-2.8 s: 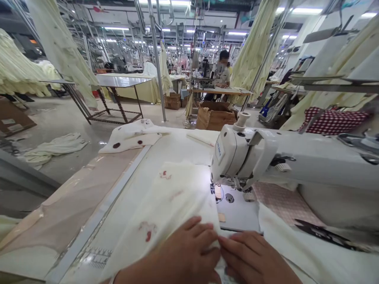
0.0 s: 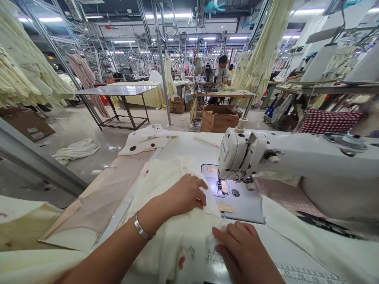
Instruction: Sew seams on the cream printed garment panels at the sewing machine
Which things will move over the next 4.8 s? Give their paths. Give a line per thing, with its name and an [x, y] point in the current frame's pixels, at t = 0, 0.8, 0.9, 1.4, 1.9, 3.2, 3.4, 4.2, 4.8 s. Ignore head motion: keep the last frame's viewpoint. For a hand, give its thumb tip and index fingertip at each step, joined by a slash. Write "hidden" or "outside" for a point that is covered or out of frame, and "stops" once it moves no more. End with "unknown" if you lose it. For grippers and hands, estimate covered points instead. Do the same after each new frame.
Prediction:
cream printed garment panel: [172, 221] [176, 222] [175, 223] [173, 220] [179, 204] [175, 188] [186, 203] [154, 203] [157, 201]
left hand: [203, 207]/[204, 208] [211, 203]/[213, 201] [211, 202]/[211, 202] [210, 197]/[210, 199] [220, 211]/[220, 195] [210, 190]/[211, 177] [212, 218]/[219, 203] [202, 210]/[206, 210] [214, 213]/[217, 204]
right hand: [221, 243]/[212, 233] [224, 256]/[217, 262] [225, 258]/[215, 258] [231, 249]/[219, 251] [235, 228]/[224, 233] [189, 218]/[182, 198] [147, 243]/[132, 225] [228, 222]/[220, 219] [235, 210]/[231, 202]

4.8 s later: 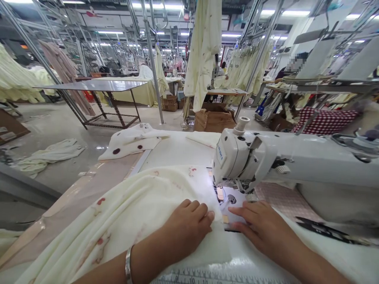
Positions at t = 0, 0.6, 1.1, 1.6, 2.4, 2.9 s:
cream printed garment panel: [142, 217] [143, 214] [143, 203] [144, 209] [179, 238] [183, 239]
left hand: [209, 226]/[213, 214] [213, 232]/[217, 216] [213, 214]/[215, 204] [193, 235]/[198, 211] [218, 221]/[218, 204] [215, 207]/[213, 192]
right hand: [233, 222]/[227, 212] [228, 196]/[229, 201] [227, 191]/[230, 192] unknown

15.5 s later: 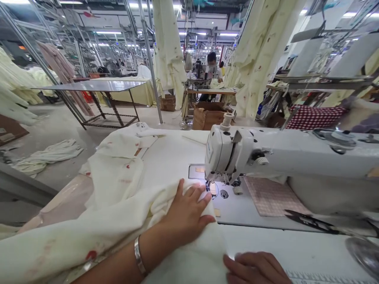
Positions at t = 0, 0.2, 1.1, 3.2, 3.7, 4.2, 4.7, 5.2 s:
cream printed garment panel: [142, 225] [147, 226] [143, 224] outside outside [117, 241] [122, 238] [126, 226]
left hand: [215, 217]/[213, 196] [212, 208]/[211, 200] [224, 260]/[221, 228] outside outside [198, 195]/[197, 196] [199, 193]/[198, 192] [209, 235]/[208, 209]

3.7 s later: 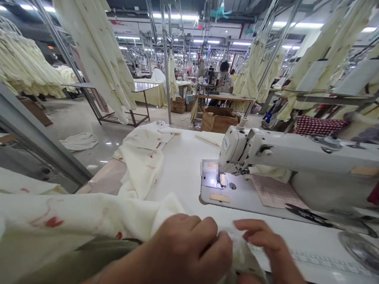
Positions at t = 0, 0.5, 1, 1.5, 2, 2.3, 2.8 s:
cream printed garment panel: [130, 225] [151, 206] [154, 205] [156, 198] [160, 192] [162, 191] [164, 189]
left hand: [218, 239]/[222, 235] [211, 183]/[210, 183] [212, 180]/[212, 179] [220, 211]/[220, 193] [221, 198]/[221, 184] [219, 198]/[222, 198] [219, 188]/[219, 189]

